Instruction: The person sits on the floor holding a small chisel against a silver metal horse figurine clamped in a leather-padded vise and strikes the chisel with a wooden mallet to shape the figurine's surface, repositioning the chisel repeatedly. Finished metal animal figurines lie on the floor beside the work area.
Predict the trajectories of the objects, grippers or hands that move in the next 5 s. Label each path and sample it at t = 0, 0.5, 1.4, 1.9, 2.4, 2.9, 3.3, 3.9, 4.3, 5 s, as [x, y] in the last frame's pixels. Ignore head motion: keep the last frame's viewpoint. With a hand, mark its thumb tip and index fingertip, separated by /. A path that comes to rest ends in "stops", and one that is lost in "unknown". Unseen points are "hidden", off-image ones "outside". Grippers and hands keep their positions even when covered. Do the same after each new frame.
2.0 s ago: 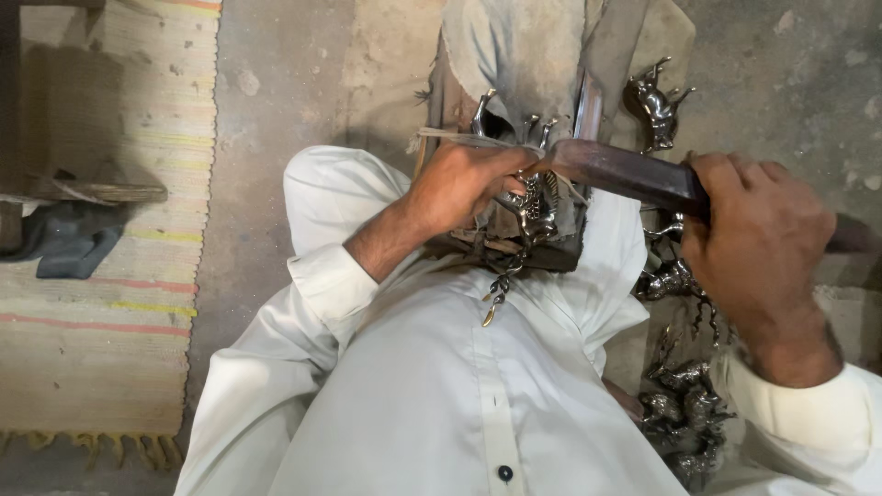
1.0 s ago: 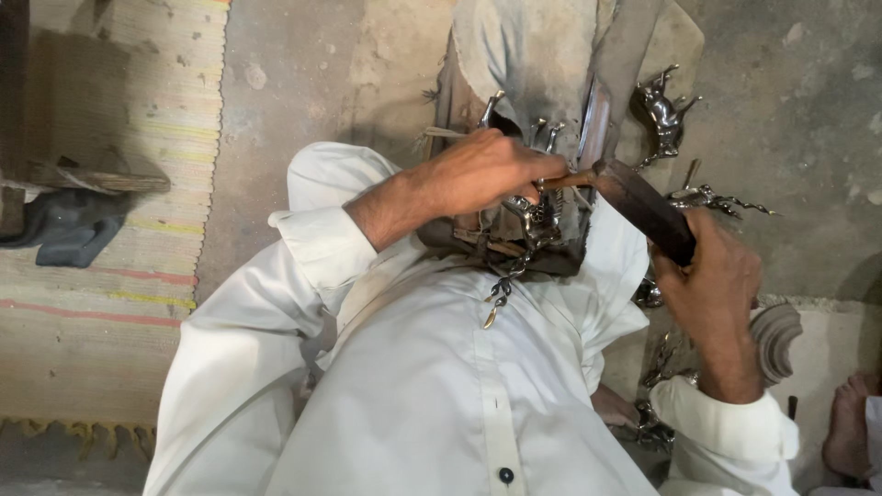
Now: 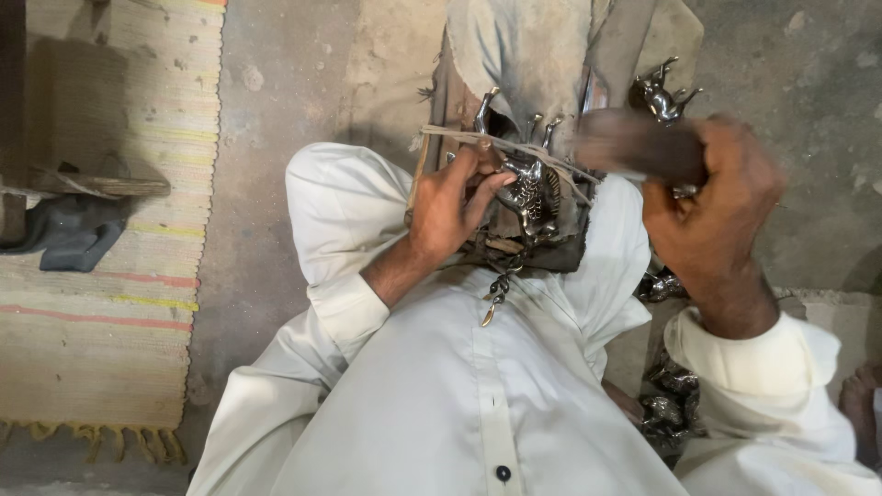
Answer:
dark wooden mallet stick: [682, 154] [699, 155] [689, 223] [760, 236] [671, 238] [670, 249] [715, 238] [693, 194] [695, 118] [717, 155]
small wooden-handled chisel: [484, 157] [523, 160] [548, 186] [544, 184] [533, 120] [567, 179] [564, 181] [530, 156] [492, 153] [543, 149]
left hand: [506, 177]/[490, 154] [523, 180]/[524, 160] [515, 191]/[549, 176] [502, 183]/[540, 172] [531, 164]/[532, 131] [538, 190]/[564, 166] [539, 186]/[565, 167] [522, 171]/[517, 152] [510, 176]/[496, 143] [534, 177]/[529, 150]
right hand: [661, 166]/[672, 131] [681, 159]/[685, 124] [689, 236]/[699, 217] [707, 223]/[736, 213] [630, 239]/[650, 229] [632, 238]/[656, 226] [677, 232]/[700, 213] [682, 207]/[685, 180] [663, 129]/[672, 100] [706, 164]/[716, 140]

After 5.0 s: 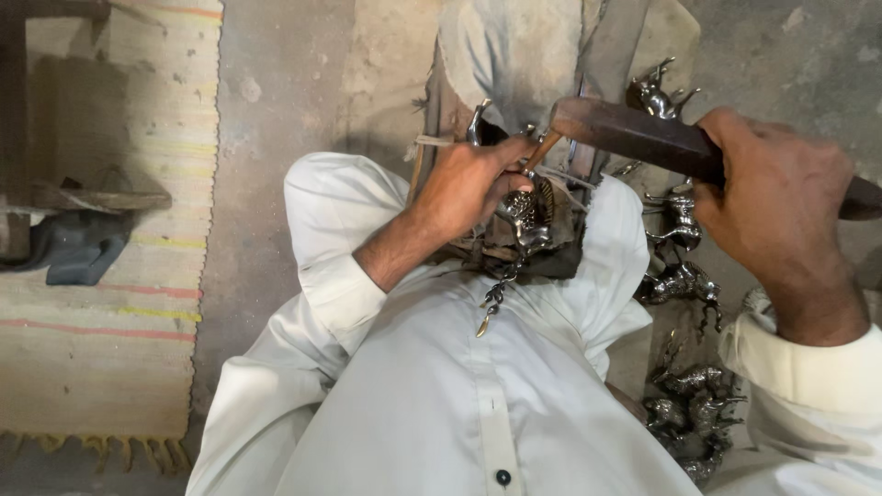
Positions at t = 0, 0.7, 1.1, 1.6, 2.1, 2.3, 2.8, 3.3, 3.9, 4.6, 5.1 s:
dark wooden mallet stick: [714, 157] [659, 216] [707, 199] [712, 148] [690, 105] [691, 113] [709, 133] [704, 140] [679, 194] [689, 104] [668, 79]
small wooden-handled chisel: [539, 154] [556, 160] [561, 162] [550, 149] [508, 145] [509, 154] [527, 144] [497, 139] [557, 149] [527, 138] [492, 140]
left hand: [530, 182]/[525, 156] [537, 188]/[553, 148] [535, 183]/[558, 151] [535, 180]/[543, 144] [516, 172]/[499, 145] [519, 173]/[502, 150] [527, 176]/[518, 145] [511, 166]/[502, 140] [535, 180]/[548, 147] [524, 170]/[518, 137] [506, 167]/[481, 147]
right hand: [702, 167]/[712, 142] [635, 224]/[661, 210] [684, 208]/[703, 195] [671, 166]/[698, 138] [675, 121]/[690, 86] [672, 129]/[668, 85] [698, 154]/[695, 116] [682, 153]/[679, 120] [636, 197]/[660, 174] [668, 132]/[688, 101] [655, 97]/[668, 66]

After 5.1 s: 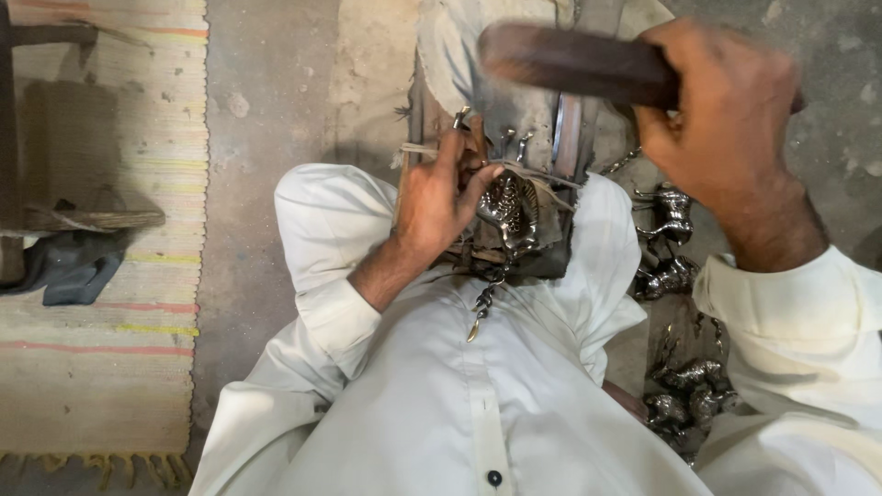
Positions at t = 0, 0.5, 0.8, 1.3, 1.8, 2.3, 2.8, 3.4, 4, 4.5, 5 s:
dark wooden mallet stick: [648, 76] [676, 65] [666, 136] [679, 159] [692, 94] [684, 86] [702, 22] [637, 62] [706, 25] [617, 122] [544, 129]
small wooden-handled chisel: [480, 143] [502, 140] [500, 114] [547, 143] [526, 134] [504, 134] [478, 141] [474, 144] [479, 147] [425, 149] [416, 228]
left hand: [494, 169]/[469, 151] [507, 168]/[492, 145] [512, 150]/[505, 120] [526, 175]/[537, 141] [515, 166]/[515, 122] [504, 162]/[494, 133] [494, 168]/[470, 151] [493, 165]/[468, 148] [495, 171]/[470, 162] [449, 172]/[436, 154] [415, 232]/[435, 224]
right hand: [636, 94]/[647, 64] [656, 99]/[651, 61] [655, 165]/[666, 129] [659, 178]/[677, 150] [653, 119]/[678, 86] [664, 105]/[659, 67] [652, 59]/[678, 13] [632, 85]/[630, 42] [657, 62]/[677, 27] [586, 149]/[610, 122] [506, 130]/[528, 117]

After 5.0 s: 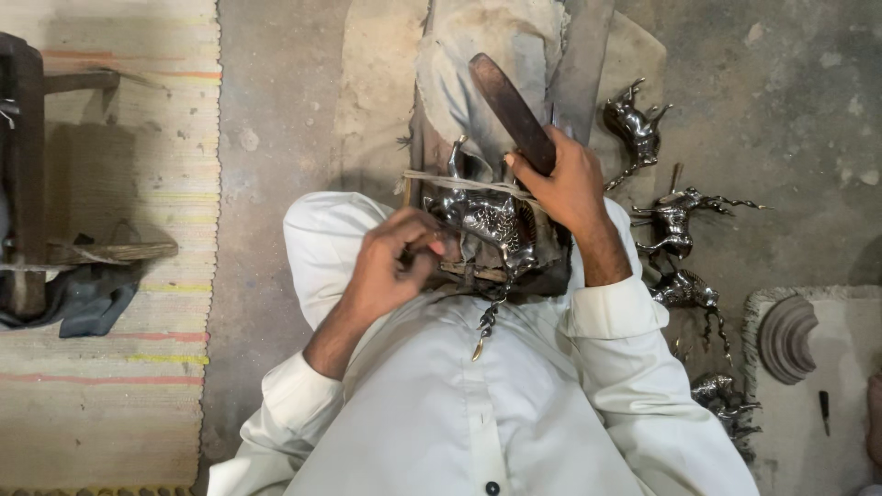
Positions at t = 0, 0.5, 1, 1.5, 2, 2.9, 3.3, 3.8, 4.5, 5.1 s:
dark wooden mallet stick: [540, 152] [544, 143] [540, 128] [531, 119] [531, 118] [530, 127] [529, 130] [526, 136] [542, 140] [589, 206]
small wooden-handled chisel: [420, 251] [588, 306] [641, 332] [649, 314] [639, 297] [680, 334] [671, 344] [621, 297] [545, 227] [486, 146]
left hand: [419, 255]/[439, 246] [575, 308]/[607, 296] [635, 340]/[644, 323] [641, 340]/[651, 310] [664, 341]/[649, 306] [654, 365]/[661, 327] [652, 371]/[663, 334] [642, 383]/[653, 351] [501, 264]/[559, 238] [494, 178]/[499, 150]
right hand: [504, 154]/[525, 141] [503, 137]/[525, 121] [498, 125]/[521, 104] [492, 134]/[515, 108] [490, 149]/[506, 128] [495, 156]/[511, 138] [495, 160]/[510, 145] [495, 161]/[515, 140] [495, 157]/[523, 152] [572, 215]/[561, 202]

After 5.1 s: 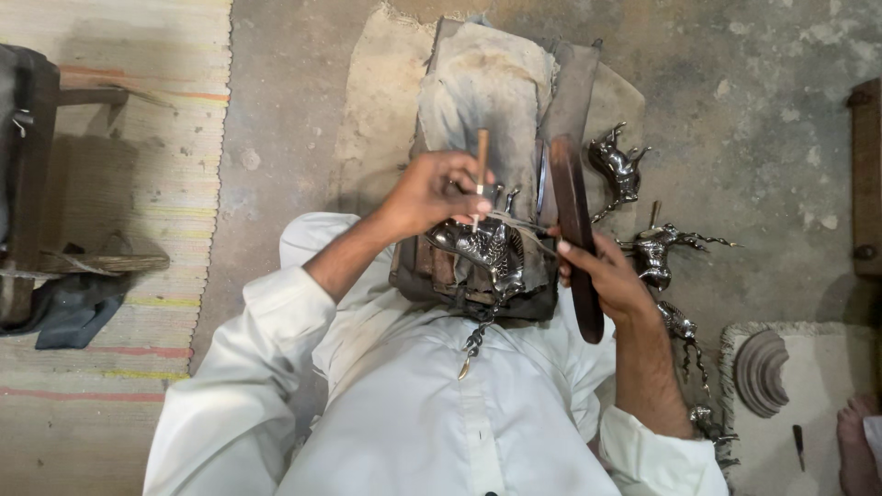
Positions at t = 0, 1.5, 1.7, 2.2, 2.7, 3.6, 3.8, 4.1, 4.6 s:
dark wooden mallet stick: [575, 237] [622, 277] [605, 271] [618, 259] [640, 224] [612, 135] [611, 108] [624, 161] [659, 191]
small wooden-handled chisel: [480, 176] [509, 168] [518, 187] [527, 199] [526, 196] [483, 182] [480, 189] [497, 182] [520, 199]
left hand: [486, 206]/[492, 181] [508, 206]/[512, 184] [504, 224]/[514, 192] [505, 232]/[518, 204] [507, 227]/[513, 200] [490, 211]/[472, 188] [490, 215]/[468, 196] [497, 212]/[487, 186] [509, 228]/[514, 199]
right hand: [559, 244]/[548, 232] [596, 289]/[608, 267] [576, 285]/[581, 264] [589, 262]/[609, 249] [624, 236]/[636, 201] [596, 152]/[594, 119] [592, 133]/[597, 95] [601, 186]/[608, 157] [645, 215]/[645, 179]

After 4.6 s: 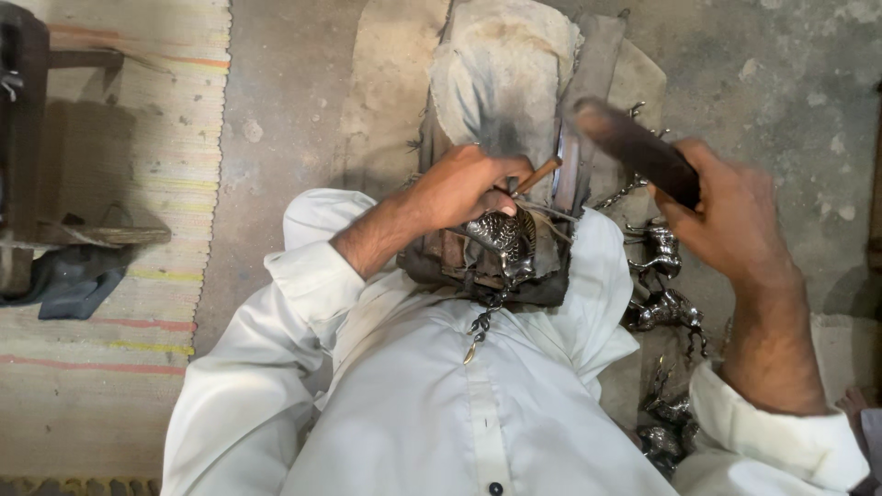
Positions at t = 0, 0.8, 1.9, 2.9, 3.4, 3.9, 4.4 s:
dark wooden mallet stick: [675, 176] [665, 182] [637, 87] [660, 146] [624, 84] [634, 98] [686, 130]
small wooden-handled chisel: [531, 180] [529, 174] [488, 163] [510, 164] [476, 159] [488, 166] [511, 172]
left hand: [518, 210]/[524, 181] [515, 204]/[522, 177] [497, 192]/[479, 174] [503, 193]/[501, 170] [489, 187]/[472, 172] [495, 194]/[478, 175] [506, 202]/[503, 175]
right hand: [659, 201]/[662, 163] [654, 201]/[662, 161] [616, 114]/[626, 74] [650, 165]/[651, 123] [612, 116]/[596, 74] [627, 124]/[615, 89] [663, 166]/[664, 129]

